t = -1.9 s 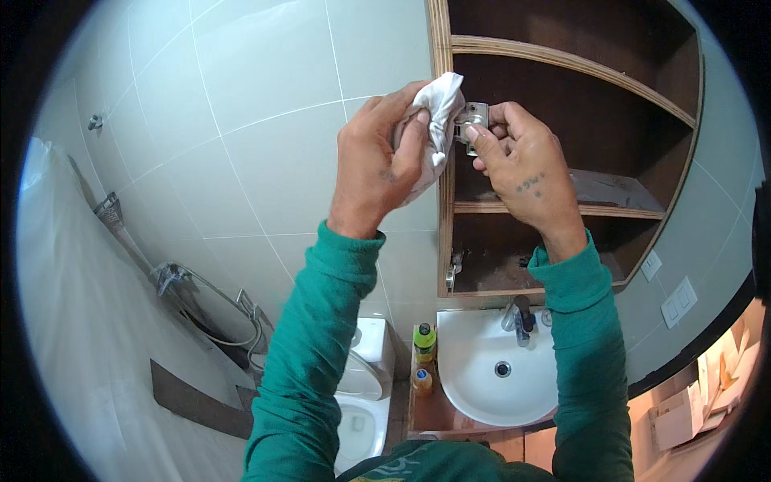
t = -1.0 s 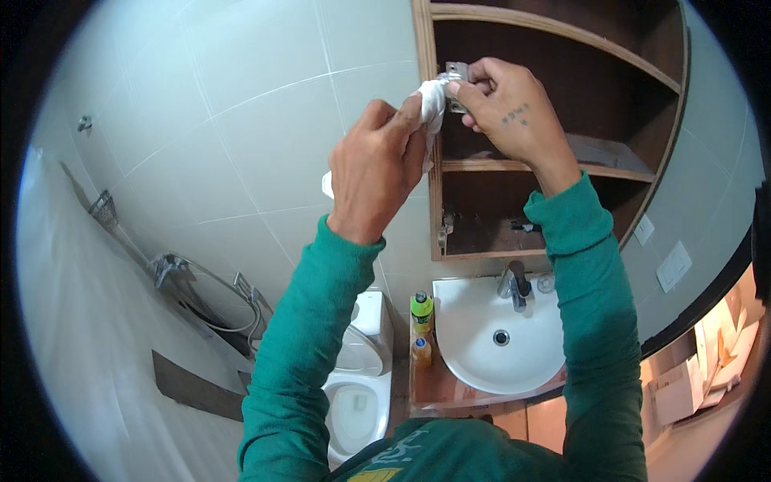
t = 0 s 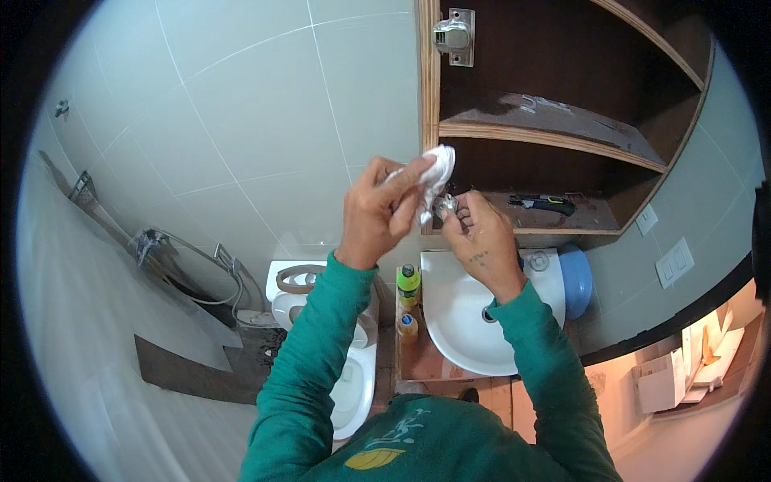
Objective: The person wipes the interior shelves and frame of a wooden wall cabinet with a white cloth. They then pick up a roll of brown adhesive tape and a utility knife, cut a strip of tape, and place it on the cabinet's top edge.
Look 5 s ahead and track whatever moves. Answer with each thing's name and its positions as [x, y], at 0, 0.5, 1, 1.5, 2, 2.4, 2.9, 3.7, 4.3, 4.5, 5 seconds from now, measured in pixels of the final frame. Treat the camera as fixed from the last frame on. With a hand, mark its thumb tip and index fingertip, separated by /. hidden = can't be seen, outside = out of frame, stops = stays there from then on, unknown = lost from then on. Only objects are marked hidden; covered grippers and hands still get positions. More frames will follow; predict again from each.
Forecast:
white cloth: [434, 175] [433, 146] [425, 254] [414, 234] [523, 138] outside outside hidden hidden hidden hidden
metal cabinet hinge: [446, 206] [447, 201] [444, 195] [453, 186] [446, 194] [441, 201] stops
left hand: [413, 188]/[425, 157] [413, 163]/[424, 129] [417, 267]/[425, 247] [407, 258]/[413, 237] [411, 327]/[480, 122] outside [348, 55]/[351, 36] unknown
right hand: [448, 215]/[457, 210] [451, 211]/[459, 206] [447, 204]/[457, 199] [454, 201]/[467, 190] [486, 196]/[513, 119] outside outside unknown

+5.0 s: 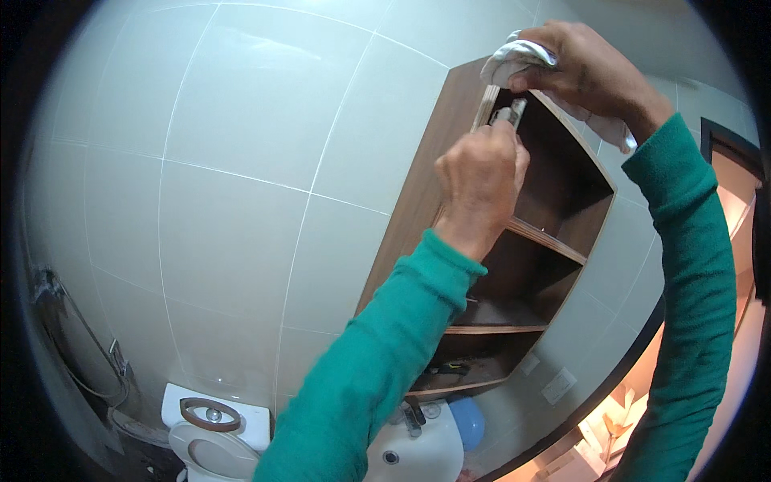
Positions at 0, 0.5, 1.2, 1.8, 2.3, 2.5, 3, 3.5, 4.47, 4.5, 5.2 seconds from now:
white cloth: [516, 60] [477, 123] [539, 36] [536, 35] [544, 37] [502, 62] [533, 61] [551, 86] [487, 210] [467, 223] [469, 318]
left hand: [523, 150]/[504, 145] [412, 329]/[402, 305] [373, 379]/[371, 361] [313, 401]/[312, 388] [335, 410]/[335, 402] [345, 417]/[344, 410] [338, 429]/[336, 422] [270, 450]/[266, 440] [402, 416]/[368, 350] [430, 396]/[388, 311] [471, 299]/[460, 274]
right hand: [524, 84]/[516, 51] [497, 133]/[484, 101] [543, 46]/[539, 36] [528, 51]/[523, 42] [533, 37]/[541, 32] [492, 92]/[499, 77] [510, 69]/[525, 67] [540, 80]/[555, 95] [477, 220]/[497, 190] [449, 259]/[488, 208] [499, 299]/[489, 281]

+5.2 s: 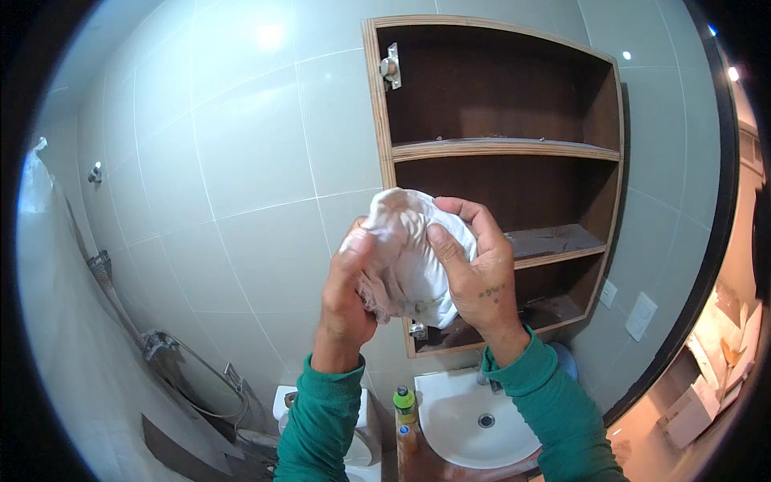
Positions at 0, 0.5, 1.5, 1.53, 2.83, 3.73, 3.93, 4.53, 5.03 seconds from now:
white cloth: [407, 255] [419, 243] [348, 81] [351, 82] [371, 132] [474, 266] [421, 249] [372, 119] [528, 231]
left hand: [365, 238]/[394, 218] [394, 251]/[390, 225] [364, 21]/[355, 20] [365, 23]/[356, 21] [374, 89]/[364, 88] [487, 301]/[480, 245] [410, 205]/[419, 189] [360, 77]/[357, 84] [520, 309]/[511, 219]
right hand: [434, 228]/[436, 213] [450, 257]/[442, 217] [535, 295]/[557, 255] [538, 296]/[559, 257] [585, 331]/[603, 299] [484, 328]/[527, 232] [448, 324]/[503, 220] [542, 295]/[560, 257] [525, 272]/[542, 184]

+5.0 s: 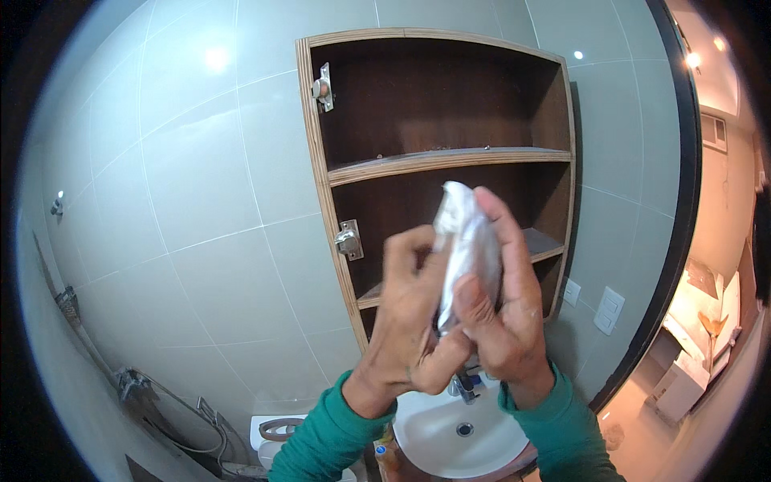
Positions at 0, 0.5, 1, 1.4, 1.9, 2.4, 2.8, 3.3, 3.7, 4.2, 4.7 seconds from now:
white cloth: [466, 251] [390, 47] [527, 63] [499, 59] [548, 63] [566, 81] [583, 131] [583, 127] [498, 66] [486, 56] [548, 78]
left hand: [466, 330]/[449, 238] [359, 170]/[320, 148] [355, 177]/[324, 154] [349, 179]/[314, 157] [340, 179]/[315, 166] [331, 181]/[311, 163] [329, 176]/[303, 162] [328, 178]/[295, 163] [331, 177]/[301, 160] [329, 177]/[300, 158] [344, 177]/[312, 161]
right hand: [462, 297]/[479, 199] [384, 49]/[391, 33] [517, 48]/[517, 43] [499, 47]/[501, 35] [543, 52]/[555, 47] [563, 75]/[572, 71] [579, 130]/[580, 117] [579, 120]/[578, 108] [500, 47]/[510, 49] [489, 52]/[491, 51] [550, 56]/[555, 63]

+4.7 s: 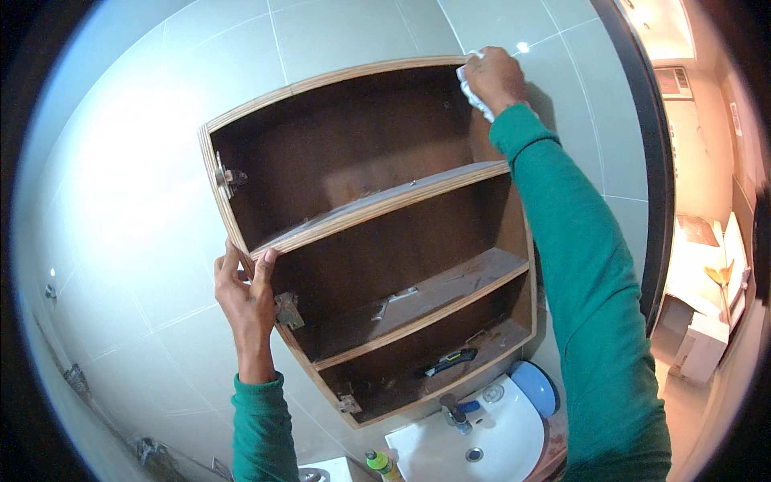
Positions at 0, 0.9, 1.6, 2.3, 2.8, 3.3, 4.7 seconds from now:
white cloth: [471, 84] [521, 121] [533, 290] [533, 342] [527, 367] [557, 386] outside
left hand: [270, 251]/[243, 239] [256, 267]/[238, 226] [246, 262]/[220, 231] [234, 258]/[209, 231] [231, 257]/[205, 230] [178, 349]/[173, 328] outside
right hand: [466, 60]/[476, 65] [494, 94]/[494, 94] [535, 292]/[534, 272] [536, 341]/[533, 326] [532, 359]/[530, 343] [549, 371]/[549, 359] outside

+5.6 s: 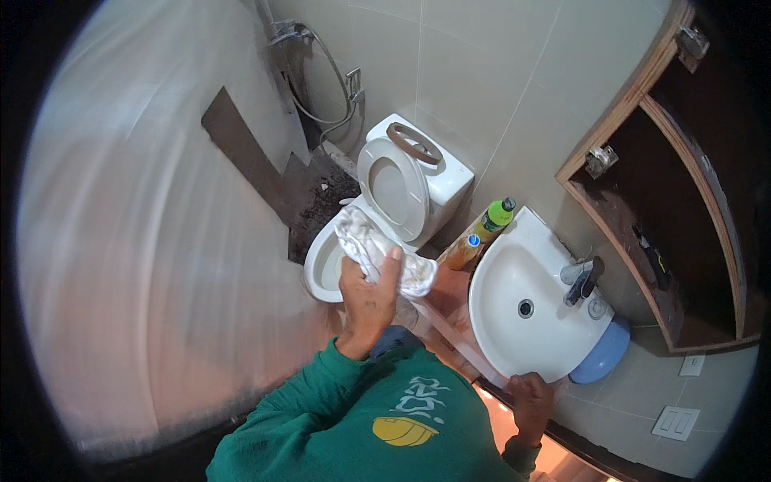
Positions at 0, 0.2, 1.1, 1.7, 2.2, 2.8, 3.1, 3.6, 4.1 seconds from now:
white cloth: [379, 251] [340, 189] [291, 193] [287, 148] [411, 135] [411, 141] stops
roll of brown tape: [413, 143] [413, 143] [412, 140] [386, 157] [440, 284] [498, 348] [499, 365] [525, 382] [530, 447]
left hand: [396, 253]/[383, 245] [354, 190]/[340, 181] [293, 190]/[296, 194] [285, 151]/[288, 152] [409, 127]/[407, 132] [394, 124]/[386, 121] [432, 185]/[431, 192] [517, 387]/[546, 367] [516, 422]/[533, 414]
right hand: [511, 383]/[512, 392] [485, 359]/[489, 364] [408, 166]/[417, 145] [374, 182]/[385, 177] [405, 316]/[416, 310] [482, 396]/[472, 385] [470, 409]/[474, 395] [489, 435]/[493, 427] outside/[500, 475]

